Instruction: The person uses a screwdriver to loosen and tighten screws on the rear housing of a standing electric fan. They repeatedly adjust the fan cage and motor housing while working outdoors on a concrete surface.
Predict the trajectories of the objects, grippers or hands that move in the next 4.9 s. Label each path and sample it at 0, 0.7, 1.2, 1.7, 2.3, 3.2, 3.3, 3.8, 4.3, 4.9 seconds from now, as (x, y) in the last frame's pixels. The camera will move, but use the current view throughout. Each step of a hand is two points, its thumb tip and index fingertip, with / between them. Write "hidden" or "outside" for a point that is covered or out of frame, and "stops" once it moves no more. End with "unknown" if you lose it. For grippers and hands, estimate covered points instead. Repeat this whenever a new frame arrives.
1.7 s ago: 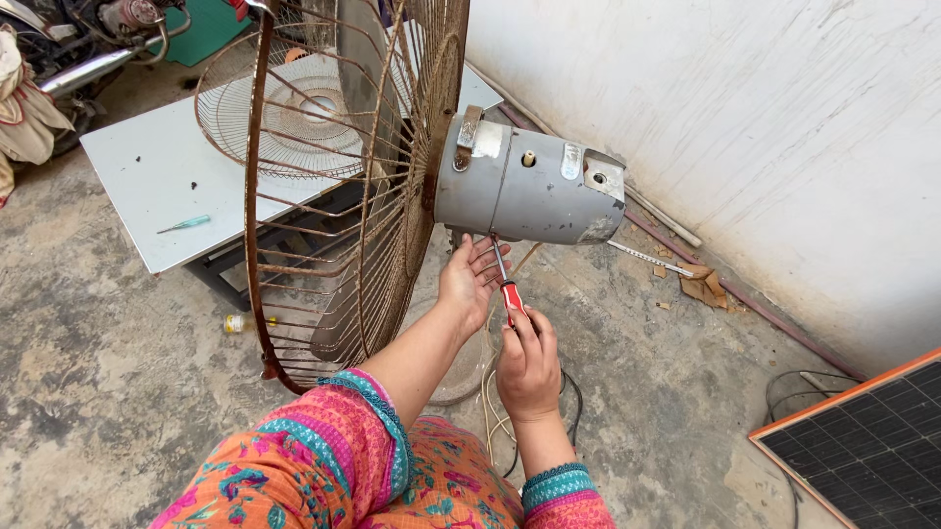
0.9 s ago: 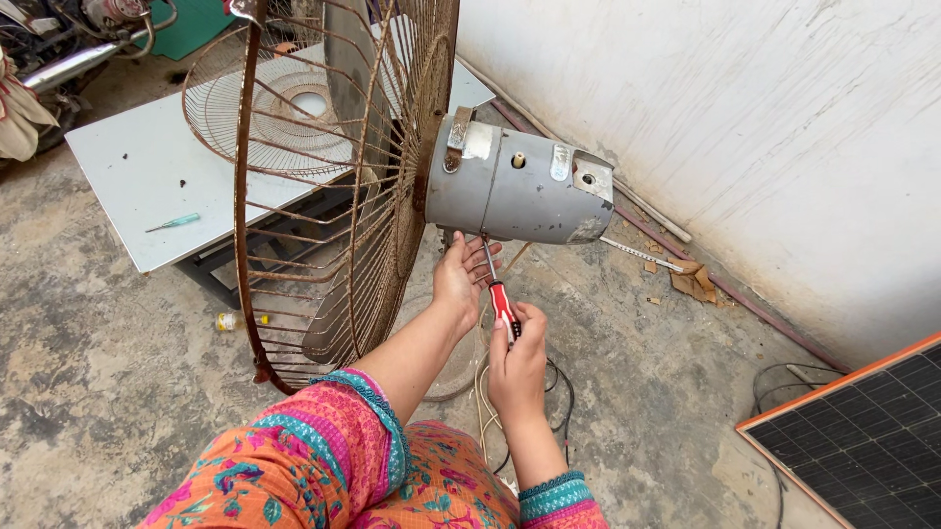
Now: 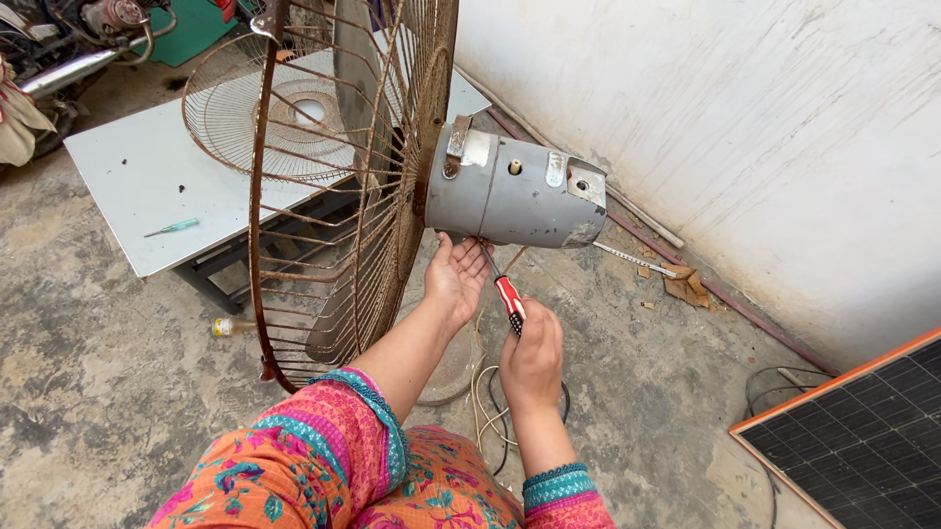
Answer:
flag-patterned screwdriver: (507, 292) (530, 316) (538, 306) (555, 264) (102, 366) outside outside outside outside (46, 48)
small dark screw: (479, 241) (469, 251) hidden hidden hidden hidden hidden hidden hidden (141, 200)
left hand: (439, 234)/(476, 241) (471, 253)/(471, 252) (463, 270)/(466, 266) (447, 280)/(467, 261) (30, 385)/(93, 345) outside outside outside (22, 152)/(30, 151) (117, 175)/(116, 170)
right hand: (519, 323)/(528, 298) (536, 347)/(554, 331) (537, 337)/(574, 333) (544, 290)/(608, 306) (133, 407)/(133, 404) outside outside outside outside (61, 64)/(48, 37)

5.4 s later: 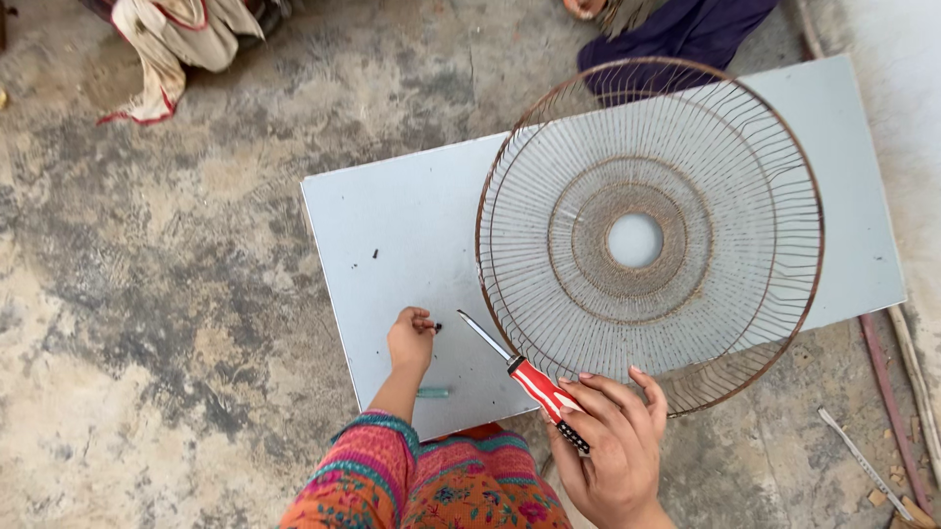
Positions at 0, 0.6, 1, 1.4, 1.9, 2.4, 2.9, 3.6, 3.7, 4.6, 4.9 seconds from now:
flag-patterned screwdriver: (532, 382) (547, 358) (544, 357) (553, 367) outside outside hidden outside outside hidden hidden
small dark screw: (432, 325) (435, 323) (433, 323) (454, 351) stops
left hand: (428, 330)/(426, 315) (425, 326)/(425, 314) (425, 328)/(425, 317) (422, 330)/(423, 318) (475, 412)/(466, 387) outside outside outside outside outside outside
right hand: (546, 415)/(571, 413) (561, 392)/(584, 383) (562, 393)/(581, 382) (569, 404)/(591, 398) outside outside unknown

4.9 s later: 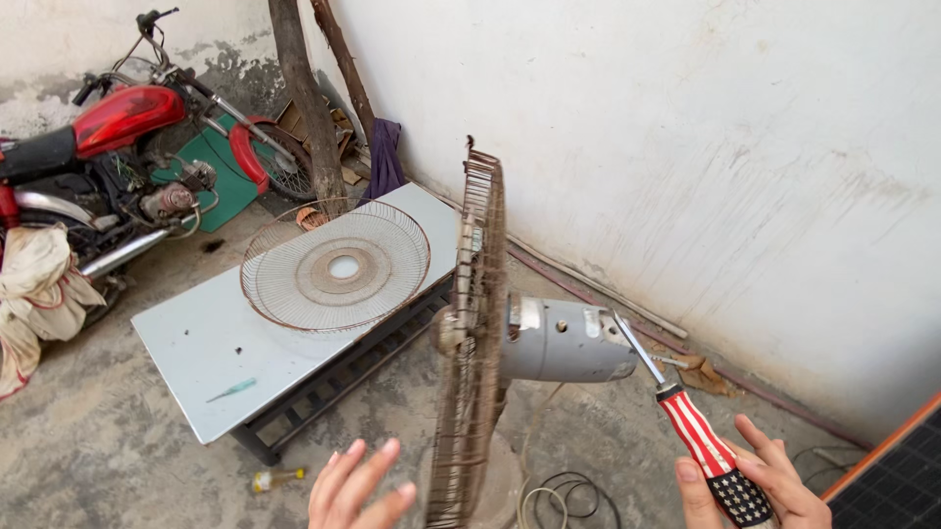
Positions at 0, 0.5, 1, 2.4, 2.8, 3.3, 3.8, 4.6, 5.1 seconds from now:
flag-patterned screwdriver: (691, 423) (727, 366) (688, 331) (648, 254) (611, 261) (578, 323) (570, 389) (544, 371) (533, 371)
left hand: (409, 512)/(404, 488) (564, 474)/(558, 463) (562, 423)/(556, 408) (593, 363)/(554, 332) (582, 375)/(543, 345) (579, 387)/(533, 353) (560, 400)/(502, 369) (546, 398)/(491, 367) (544, 402)/(488, 362)
right hand: (688, 455)/(723, 452) (740, 390)/(767, 386) (700, 349)/(730, 338) (663, 256)/(681, 232) (624, 264)/(638, 231) (588, 335)/(598, 294) (596, 385)/(573, 377) (562, 398)/(572, 381) (550, 397)/(552, 386)

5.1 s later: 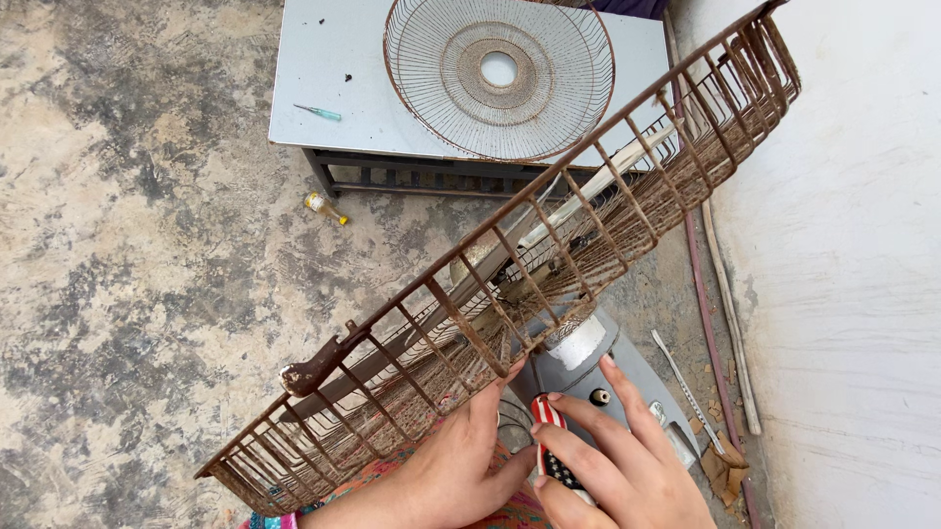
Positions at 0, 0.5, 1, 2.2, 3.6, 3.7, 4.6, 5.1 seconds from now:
flag-patterned screwdriver: (547, 426) (539, 415) (563, 386) (586, 355) (683, 383) (666, 378) (570, 347) (568, 371)
left hand: (532, 455)/(511, 351) (525, 458)/(510, 353) (534, 449)/(508, 343) (535, 445)/(518, 336) (533, 341)/(528, 304) (532, 347)/(527, 310) (495, 427)/(499, 353) (491, 463)/(496, 358)
right hand: (539, 476)/(550, 475) (518, 479)/(534, 461) (545, 416)/(582, 373) (575, 373)/(586, 319) (677, 406)/(735, 354) (656, 401)/(707, 349) (568, 355)/(607, 313) (571, 389)/(621, 382)

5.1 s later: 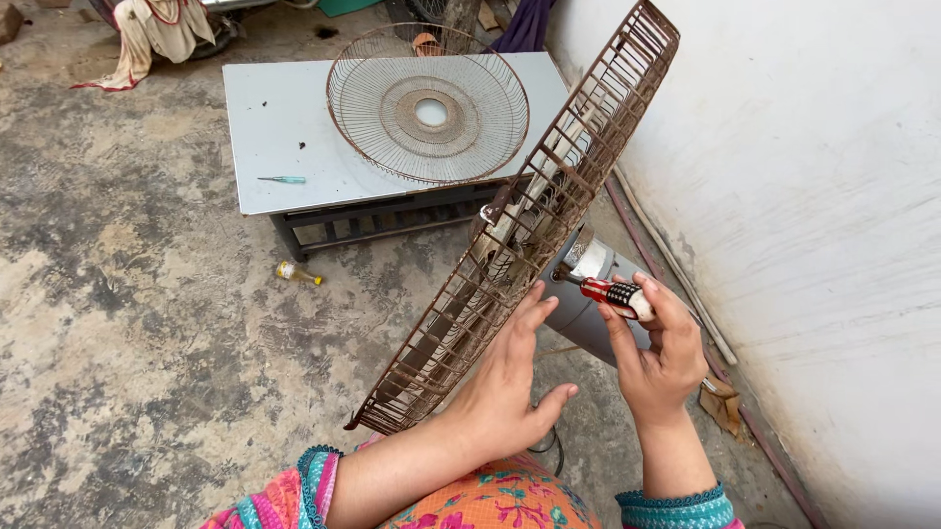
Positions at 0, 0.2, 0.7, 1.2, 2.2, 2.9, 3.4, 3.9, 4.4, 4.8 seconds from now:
flag-patterned screwdriver: (604, 292) (604, 296) (599, 294) (576, 310) (621, 301) (623, 298) (625, 302) (628, 306) (640, 305) (640, 303)
left hand: (567, 387)/(548, 296) (562, 389)/(544, 299) (559, 391)/(535, 299) (559, 394)/(532, 300) (557, 388)/(533, 302) (558, 385)/(532, 299) (556, 379)/(535, 300) (545, 347)/(535, 300) (549, 302)/(549, 269) (546, 296)/(546, 259)
right hand: (610, 309)/(648, 282) (610, 315)/(649, 291) (601, 312)/(639, 289) (571, 327)/(600, 312) (623, 323)/(678, 325) (634, 311)/(692, 327) (634, 317)/(694, 330) (641, 324)/(703, 332) (652, 323)/(714, 321) (655, 323)/(716, 315)

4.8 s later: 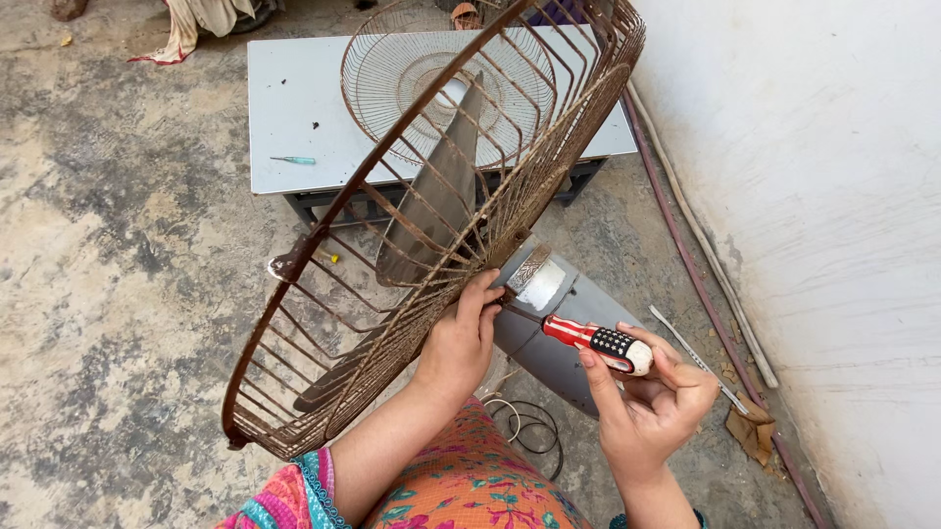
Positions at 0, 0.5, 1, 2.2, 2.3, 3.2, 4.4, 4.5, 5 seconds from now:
flag-patterned screwdriver: (576, 334) (617, 329) (724, 311) (724, 311) (722, 311) (716, 310) (577, 406) (542, 434) outside
small rusty screw: (504, 295) (508, 300) (514, 299) (568, 330) (569, 331) (569, 329) (368, 451) (269, 518) outside
left hand: (490, 310)/(491, 270) (490, 311)/(492, 271) (497, 306)/(483, 273) (536, 328)/(520, 290) (538, 327)/(525, 292) (545, 330)/(519, 289) (384, 437)/(298, 429) (315, 486)/(186, 510) outside
right hand: (592, 357)/(658, 360) (641, 351)/(714, 351) (755, 328)/(828, 352) (747, 325)/(821, 347) (746, 326)/(818, 348) (739, 326)/(811, 344) (613, 440)/(676, 407) (614, 462)/(606, 396) outside/(236, 521)

